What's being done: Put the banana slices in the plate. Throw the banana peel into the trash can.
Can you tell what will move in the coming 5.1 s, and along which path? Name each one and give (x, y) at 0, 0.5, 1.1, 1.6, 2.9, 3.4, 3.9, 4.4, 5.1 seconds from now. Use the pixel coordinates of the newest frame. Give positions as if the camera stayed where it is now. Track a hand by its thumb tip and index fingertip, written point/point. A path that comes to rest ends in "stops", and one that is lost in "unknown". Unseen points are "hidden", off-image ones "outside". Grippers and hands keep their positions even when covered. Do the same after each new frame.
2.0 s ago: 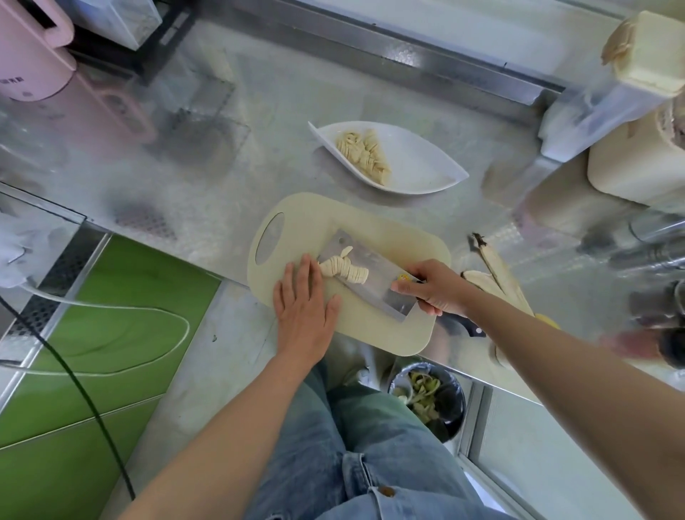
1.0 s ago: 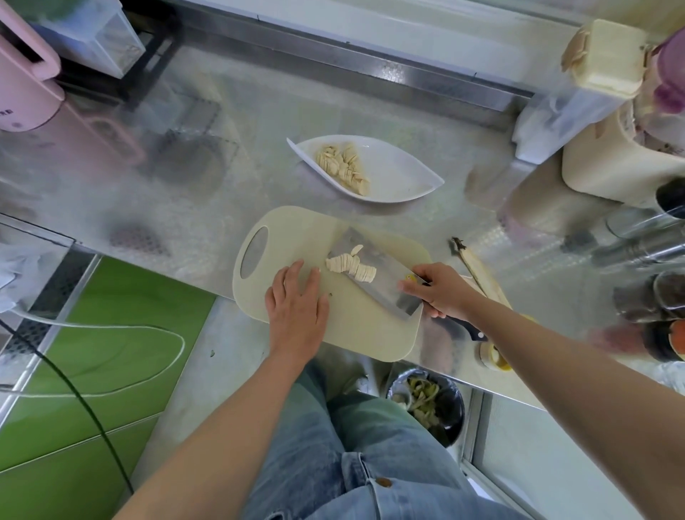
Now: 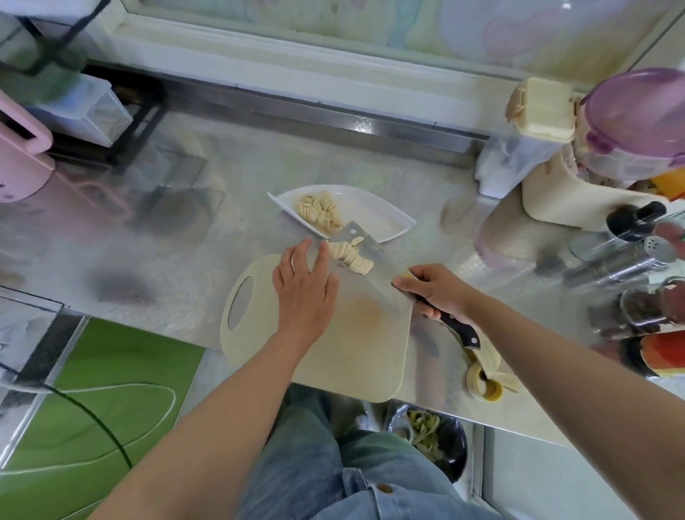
cleaver with black handle: (390, 279) (394, 240) (386, 248) (401, 257) (402, 259) (399, 258) (401, 251) (333, 230) (186, 241)
bunch of banana slices: (351, 255) (362, 213) (353, 217) (348, 216) (341, 217) stops
left hand: (329, 272)/(320, 246) (338, 227)/(339, 210) (358, 238)/(365, 227) (355, 231)/(365, 222) (369, 229)/(377, 216) (359, 224)/(360, 213) (340, 225)/(345, 232) (329, 285)/(332, 296) (171, 273)/(167, 274)
right hand: (393, 281)/(411, 293) (399, 238)/(413, 251) (390, 242)/(393, 256) (411, 257)/(422, 271) (410, 259)/(421, 272) (411, 260)/(421, 274) (415, 260)/(415, 273) (324, 259)/(323, 257) (250, 282)/(258, 272)

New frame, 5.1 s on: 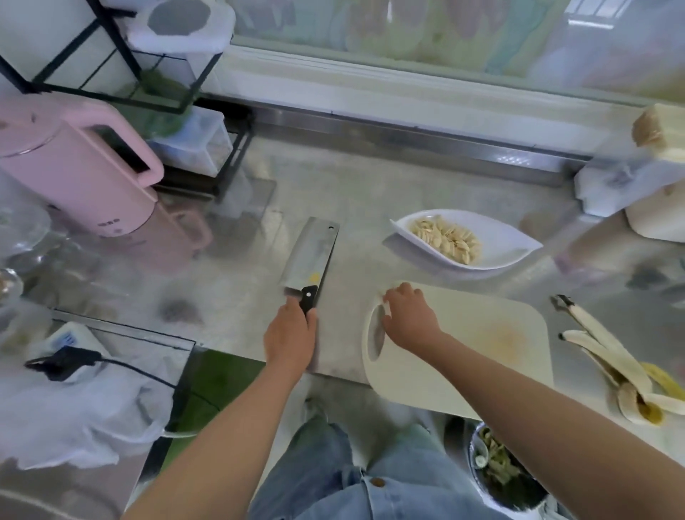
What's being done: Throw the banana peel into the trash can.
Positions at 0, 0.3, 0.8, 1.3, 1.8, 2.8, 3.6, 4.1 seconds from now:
banana peel: (621, 367) (621, 367) (621, 367) (621, 367) (621, 367) (617, 376) (591, 367) (518, 340)
left hand: (310, 305)/(299, 305) (310, 320)/(298, 294) (318, 335)/(299, 300) (381, 341)/(395, 314) (439, 327)/(434, 314) (584, 387)/(595, 351) (623, 408)/(631, 398) (548, 358)/(563, 350)
right hand: (386, 310)/(387, 299) (383, 316)/(386, 303) (385, 336)/(383, 297) (415, 320)/(415, 291) (493, 342)/(489, 324) (648, 396)/(646, 387) (663, 391)/(649, 365) (611, 377)/(614, 374)

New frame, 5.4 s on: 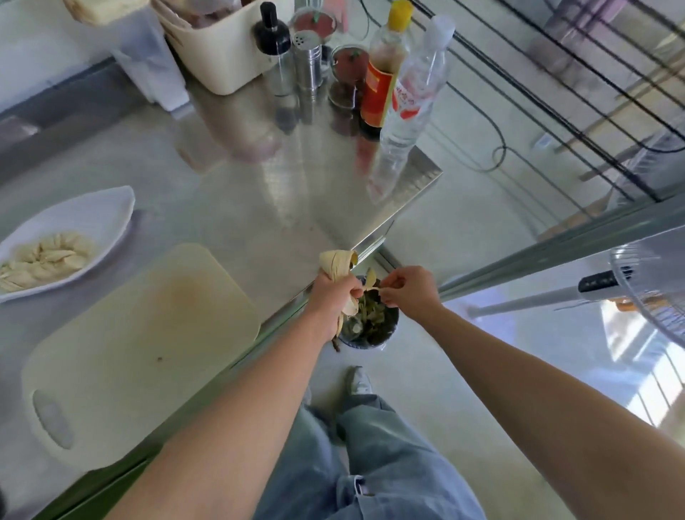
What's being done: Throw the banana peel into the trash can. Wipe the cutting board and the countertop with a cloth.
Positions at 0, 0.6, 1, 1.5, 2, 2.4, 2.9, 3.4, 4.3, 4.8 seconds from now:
banana peel: (340, 272) (361, 285) (373, 291) (369, 306) (356, 313) stops
left hand: (363, 288)/(354, 279) (385, 274)/(388, 279) (393, 276)/(397, 288) (355, 304)/(360, 309) (232, 310)/(238, 311) (106, 415)/(94, 394) outside outside unknown
right hand: (382, 294)/(383, 293) (379, 315)/(379, 277) (387, 299)/(391, 298) (379, 306)/(382, 292) (265, 293)/(271, 308) (152, 348)/(153, 328) (15, 416)/outside outside unknown

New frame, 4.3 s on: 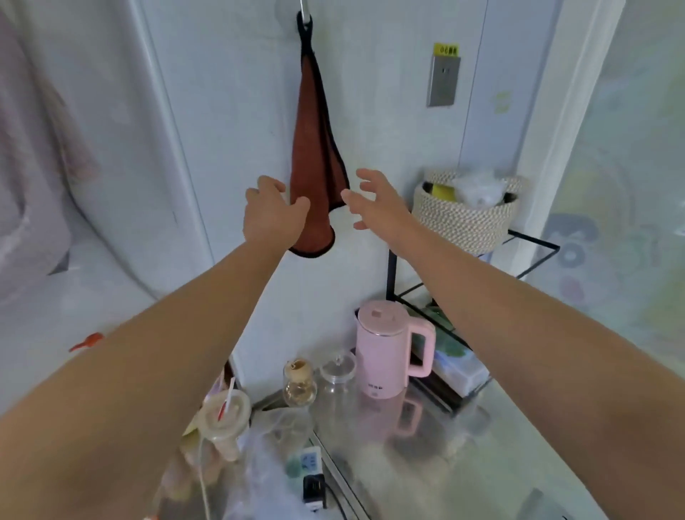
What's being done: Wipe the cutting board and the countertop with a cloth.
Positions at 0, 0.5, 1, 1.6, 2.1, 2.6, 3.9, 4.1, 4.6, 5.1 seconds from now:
reddish-brown cloth with black trim: (316, 166) (314, 168) (312, 88) (328, 77) (408, 304) outside outside outside outside outside
left hand: (300, 198)/(281, 188) (316, 181)/(306, 171) (298, 59)/(292, 65) (318, 81)/(312, 92) (417, 287)/(421, 299) outside outside outside outside outside
right hand: (344, 191)/(355, 173) (302, 132)/(309, 136) (330, 16)/(322, 19) (355, 15)/(354, 22) (421, 237)/(409, 246) (611, 518)/outside outside outside outside outside

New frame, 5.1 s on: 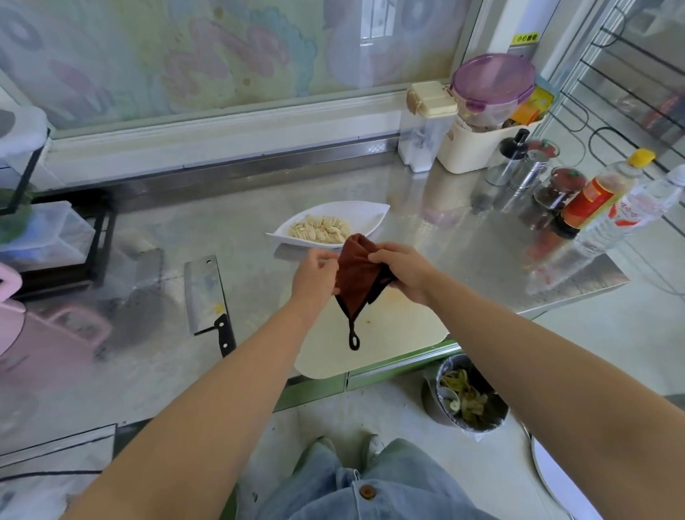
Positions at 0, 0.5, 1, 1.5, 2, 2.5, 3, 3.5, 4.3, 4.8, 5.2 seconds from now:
reddish-brown cloth with black trim: (359, 277) (364, 288) (375, 284) (346, 312) (363, 307) (391, 294) (416, 286) (405, 280) (353, 271) (345, 281) (318, 280)
left hand: (337, 261)/(340, 258) (353, 277)/(363, 277) (306, 329)/(310, 311) (306, 343)/(304, 319) (327, 342)/(302, 315) (374, 346)/(330, 304) (392, 340)/(326, 303) (362, 340)/(334, 306) (337, 342)/(282, 303) (317, 330)/(283, 296) (290, 286)/(311, 290)
right hand: (368, 258)/(362, 254) (355, 282)/(370, 257) (379, 281)/(370, 257) (373, 331)/(350, 316) (380, 324)/(358, 310) (405, 317)/(385, 298) (431, 301)/(411, 285) (419, 290)/(405, 270) (360, 284)/(346, 262) (356, 292)/(342, 273) (318, 291)/(308, 267)

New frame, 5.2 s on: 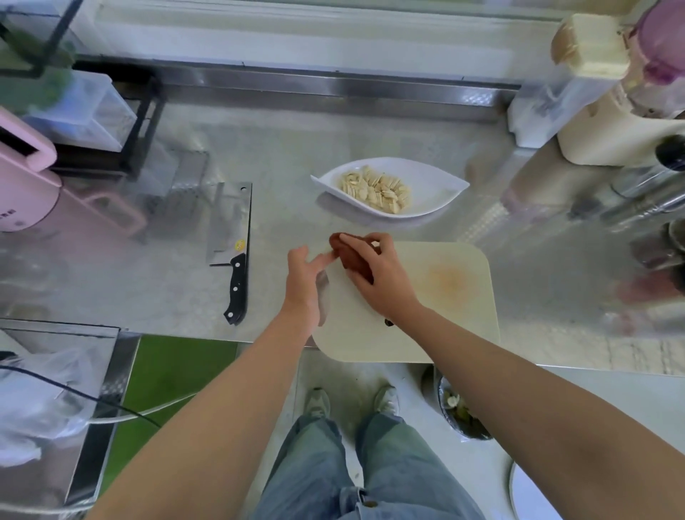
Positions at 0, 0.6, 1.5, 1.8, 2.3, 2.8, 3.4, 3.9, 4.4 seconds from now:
reddish-brown cloth with black trim: (352, 254) (398, 269) (432, 286) (427, 279) (370, 265) (335, 281) (311, 262) (338, 230) (340, 258)
cream plastic cutting board: (405, 301) (405, 301) (411, 309) (399, 305) (257, 269) (174, 243) (185, 246) stops
left hand: (318, 252)/(340, 264) (353, 304)/(342, 270) (329, 290)/(314, 303) (322, 268)/(323, 285) (148, 306)/(169, 299) (127, 310)/(135, 302) (259, 292)/(249, 264) (262, 288)/(247, 262) (298, 292)/(294, 255)
right hand: (348, 267)/(346, 236) (400, 279)/(397, 266) (430, 290)/(431, 280) (423, 282)/(427, 271) (367, 263)/(371, 252) (330, 284)/(331, 275) (309, 275)/(315, 249) (346, 248)/(347, 215) (347, 276)/(348, 248)

